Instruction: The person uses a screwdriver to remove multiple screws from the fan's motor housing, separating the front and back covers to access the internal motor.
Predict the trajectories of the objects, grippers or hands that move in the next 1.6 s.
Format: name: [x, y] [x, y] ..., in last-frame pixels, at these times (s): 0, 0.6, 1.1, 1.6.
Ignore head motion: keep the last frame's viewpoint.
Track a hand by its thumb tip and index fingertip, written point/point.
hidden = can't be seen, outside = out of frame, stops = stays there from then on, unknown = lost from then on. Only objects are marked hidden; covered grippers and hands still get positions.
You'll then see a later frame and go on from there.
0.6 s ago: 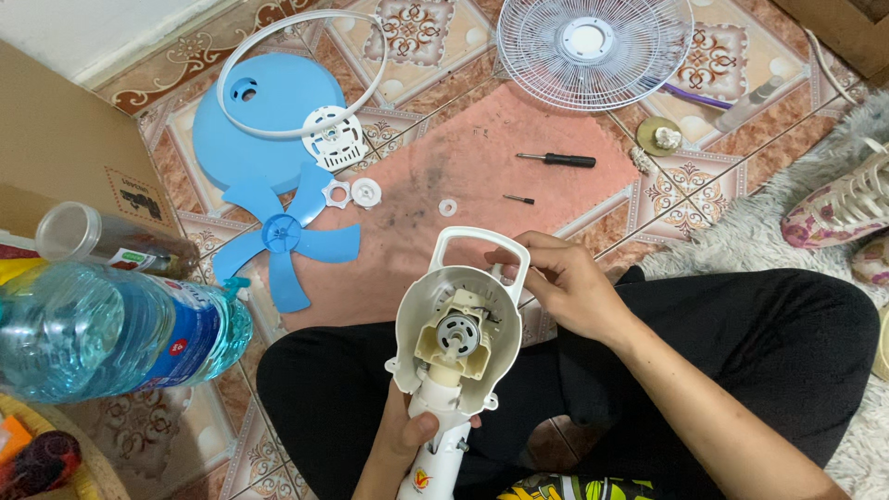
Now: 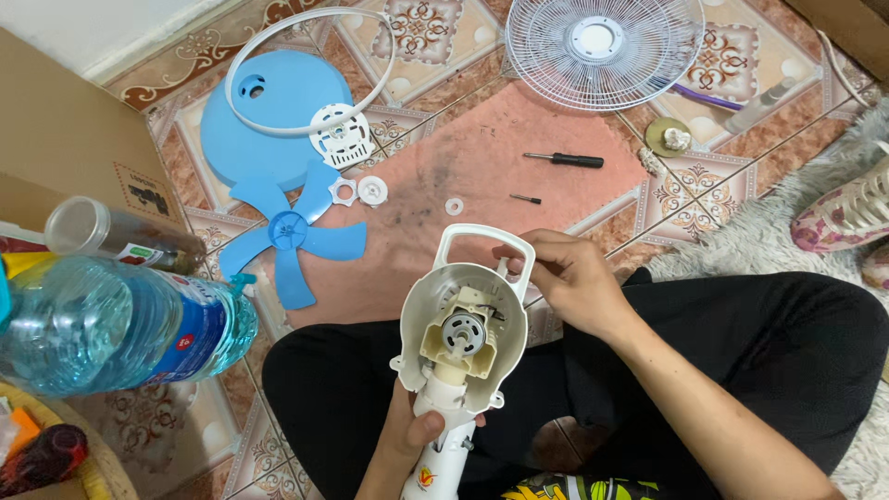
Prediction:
white fan motor housing with stand column: [457, 361] [474, 357] [501, 295] [312, 319]
left hand: [443, 424]/[461, 355] [466, 415]/[460, 341] [491, 363]/[484, 296] [274, 347]/[318, 307]
right hand: [511, 268]/[495, 268] [529, 259]/[503, 232] [628, 143]/[562, 150] [547, 259]/[539, 266]

